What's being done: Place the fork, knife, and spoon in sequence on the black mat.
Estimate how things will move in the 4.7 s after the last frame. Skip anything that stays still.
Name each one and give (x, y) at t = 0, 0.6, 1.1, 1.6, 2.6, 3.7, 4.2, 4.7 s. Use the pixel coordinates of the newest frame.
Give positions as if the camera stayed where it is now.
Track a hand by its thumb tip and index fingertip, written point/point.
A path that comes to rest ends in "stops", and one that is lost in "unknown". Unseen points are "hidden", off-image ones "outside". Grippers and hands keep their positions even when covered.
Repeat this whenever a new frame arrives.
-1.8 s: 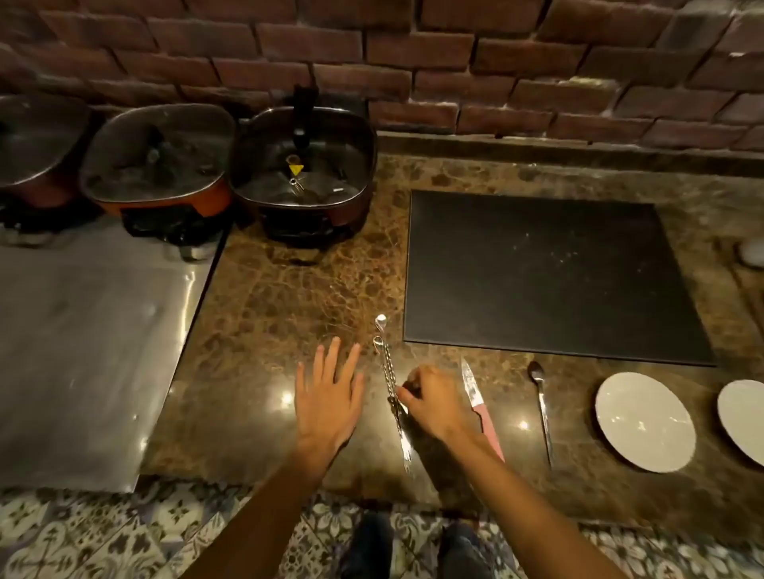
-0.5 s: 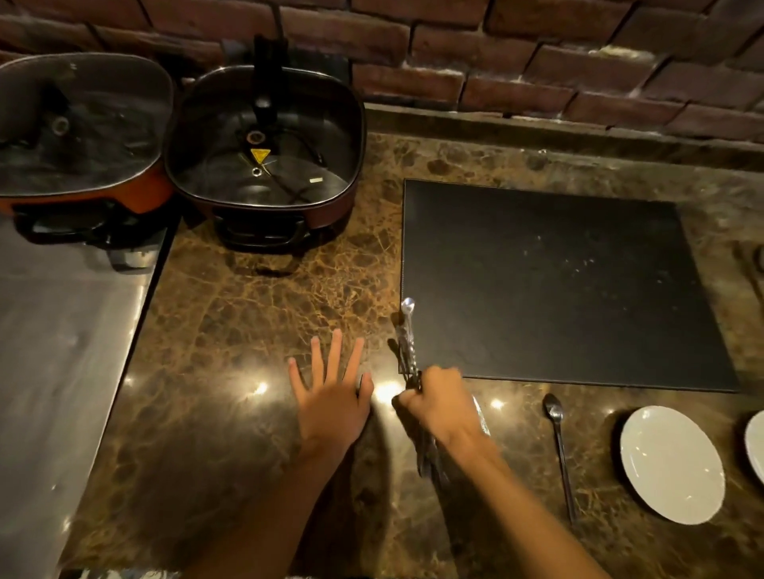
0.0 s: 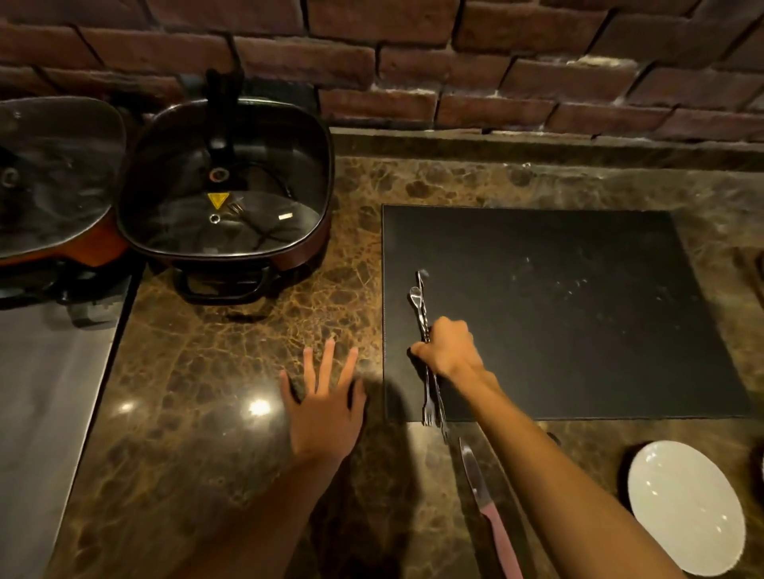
twisted metal bar spoon with fork end: (430, 346) (424, 328) stops
pink-handled knife: (489, 510) (489, 510) (494, 505) (511, 360) (496, 338) stops
long metal teaspoon: (566, 502) (566, 502) (566, 502) (566, 502) (567, 510) (562, 400) (553, 331) (553, 333)
right hand: (413, 348)/(430, 349) (459, 409)/(472, 420) (489, 537)/(501, 539) (505, 378)/(522, 382) (550, 441)/(557, 444) (556, 403)/(565, 415) (550, 331)/(556, 339) (594, 384)/(608, 394)

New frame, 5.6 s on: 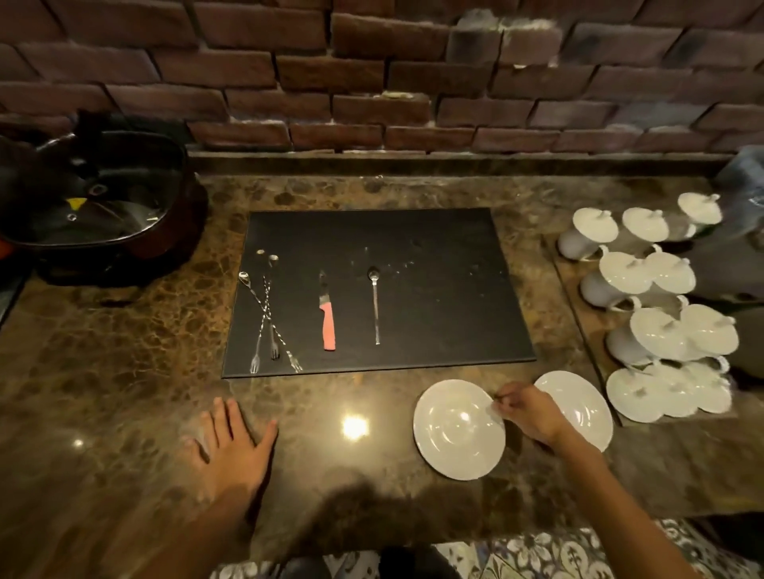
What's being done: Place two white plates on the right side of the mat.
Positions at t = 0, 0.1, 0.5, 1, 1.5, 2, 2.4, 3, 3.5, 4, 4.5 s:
small white plate: (460, 430) (460, 430) (459, 430) (461, 332) (449, 258) stops
small white plate: (575, 411) (575, 411) (575, 411) (575, 411) (575, 411) (575, 411) (572, 414) (486, 357) (460, 331) stops
left hand: (268, 419)/(226, 401) (302, 427)/(259, 408) (387, 412)/(351, 383) (403, 398)/(364, 374) (402, 397)/(364, 374) (401, 399)/(366, 374) (400, 405)/(367, 375) (400, 404)/(367, 372) (399, 402)/(365, 374) (391, 407)/(366, 373) (245, 402)/(251, 387)
right hand: (491, 404)/(495, 405) (490, 408)/(490, 408) (487, 411)/(481, 403) (496, 333)/(492, 332) (472, 275)/(471, 273) (500, 293)/(498, 294) (550, 381)/(542, 382) (511, 335)/(510, 343) (490, 326)/(492, 329) (487, 310)/(490, 312) (359, 343)/(365, 342)

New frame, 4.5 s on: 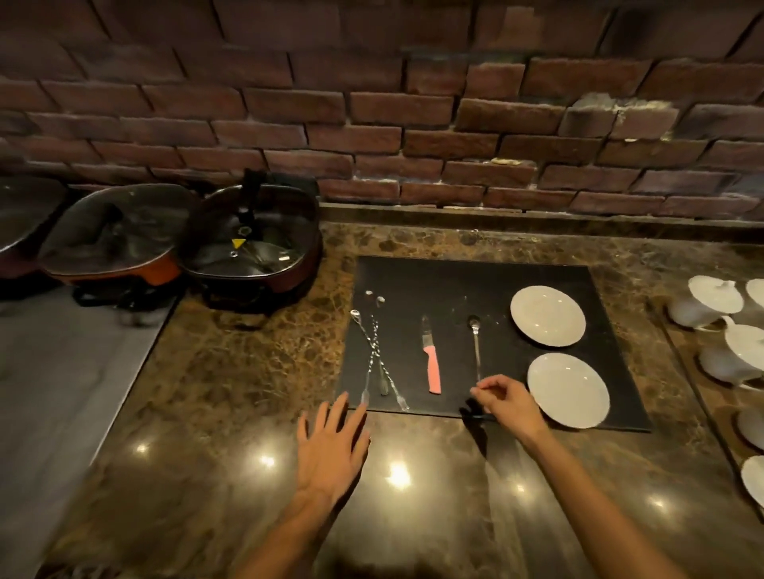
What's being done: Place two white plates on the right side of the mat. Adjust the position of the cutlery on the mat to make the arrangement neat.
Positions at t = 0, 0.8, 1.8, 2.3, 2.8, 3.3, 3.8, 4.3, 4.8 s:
twisted metal bar spoon with fork end: (380, 359) (380, 359) (380, 359) (380, 359) (380, 359) (363, 364) (353, 350) stops
twisted metal bar spoon with fork end: (376, 343) (376, 343) (399, 337) stops
left hand: (368, 435)/(367, 420) (317, 353)/(319, 333) (316, 362)/(318, 340) stops
right hand: (475, 391)/(480, 390) (379, 346)/(381, 350) (400, 344)/(398, 342) (410, 356)/(410, 356) (403, 356)/(405, 354) (364, 357)/(366, 354) (347, 344)/(353, 340) (348, 337)/(356, 336) (371, 341)/(376, 340)

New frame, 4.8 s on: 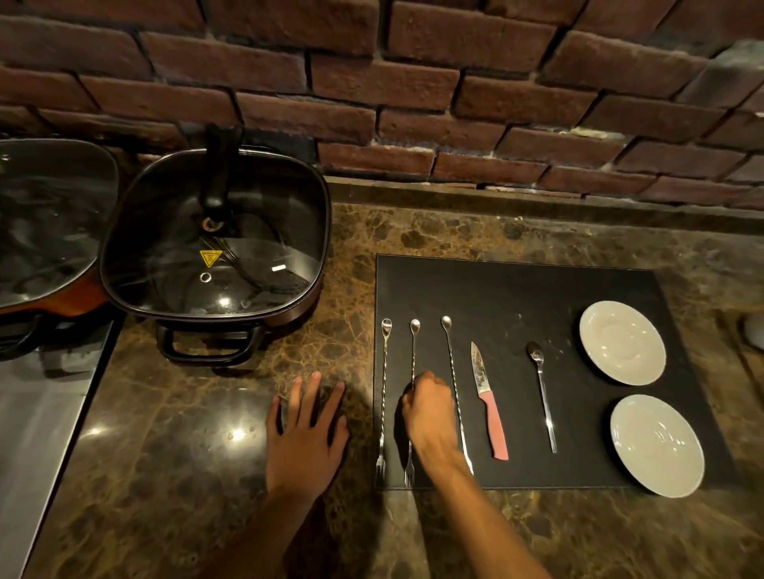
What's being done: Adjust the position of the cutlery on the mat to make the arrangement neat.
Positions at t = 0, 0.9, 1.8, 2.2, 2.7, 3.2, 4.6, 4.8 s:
right hand: (416, 395)/(418, 388) (420, 390)/(419, 382) (390, 400)/(389, 394) (391, 395)/(390, 394) (468, 393)/(480, 389) (498, 412)/(504, 418) (490, 397)/(503, 405) (489, 400)/(499, 408)

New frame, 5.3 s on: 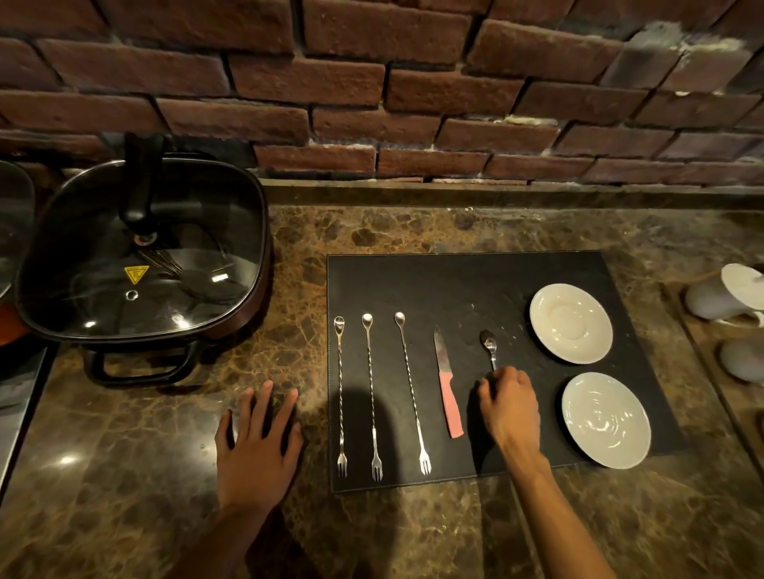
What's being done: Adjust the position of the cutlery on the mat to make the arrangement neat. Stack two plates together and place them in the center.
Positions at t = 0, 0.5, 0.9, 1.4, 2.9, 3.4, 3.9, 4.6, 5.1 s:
long metal teaspoon: (497, 381) (495, 376) (500, 371) (491, 372) (474, 369) stops
small white plate: (606, 420) (606, 420) (606, 420) (606, 420) (606, 420) (603, 420) (603, 408) (568, 324) (564, 324)
left hand: (292, 431)/(286, 397) (292, 432)/(286, 397) (292, 433)/(285, 398) (290, 433)/(285, 398) (600, 467)/(579, 457) (578, 419)/(560, 403) (573, 409)/(564, 385) (543, 325)/(531, 305) (538, 310)/(516, 308)
right hand: (485, 381)/(495, 382) (490, 382)/(499, 384) (502, 381)/(507, 382) (491, 383)/(495, 382) (724, 462)/(737, 456) (652, 414)/(653, 408) (649, 405)/(649, 404) (609, 323)/(605, 319) (604, 316)/(599, 315)

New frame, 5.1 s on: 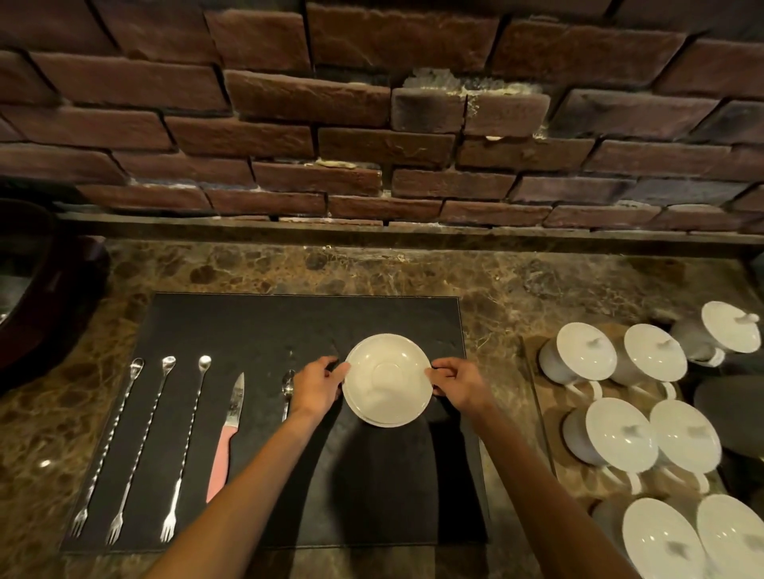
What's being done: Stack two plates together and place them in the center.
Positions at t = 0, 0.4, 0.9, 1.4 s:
small white plate: (387, 383) (388, 399) (383, 451) (383, 445)
small white plate: (387, 378) (388, 394) (383, 445) (383, 440)
left hand: (348, 363)/(339, 357) (351, 388)/(354, 386) (343, 437)/(347, 436) (342, 432)/(343, 429)
right hand: (427, 373)/(429, 371) (432, 396)/(429, 393) (425, 445)/(421, 446) (425, 438)/(422, 442)

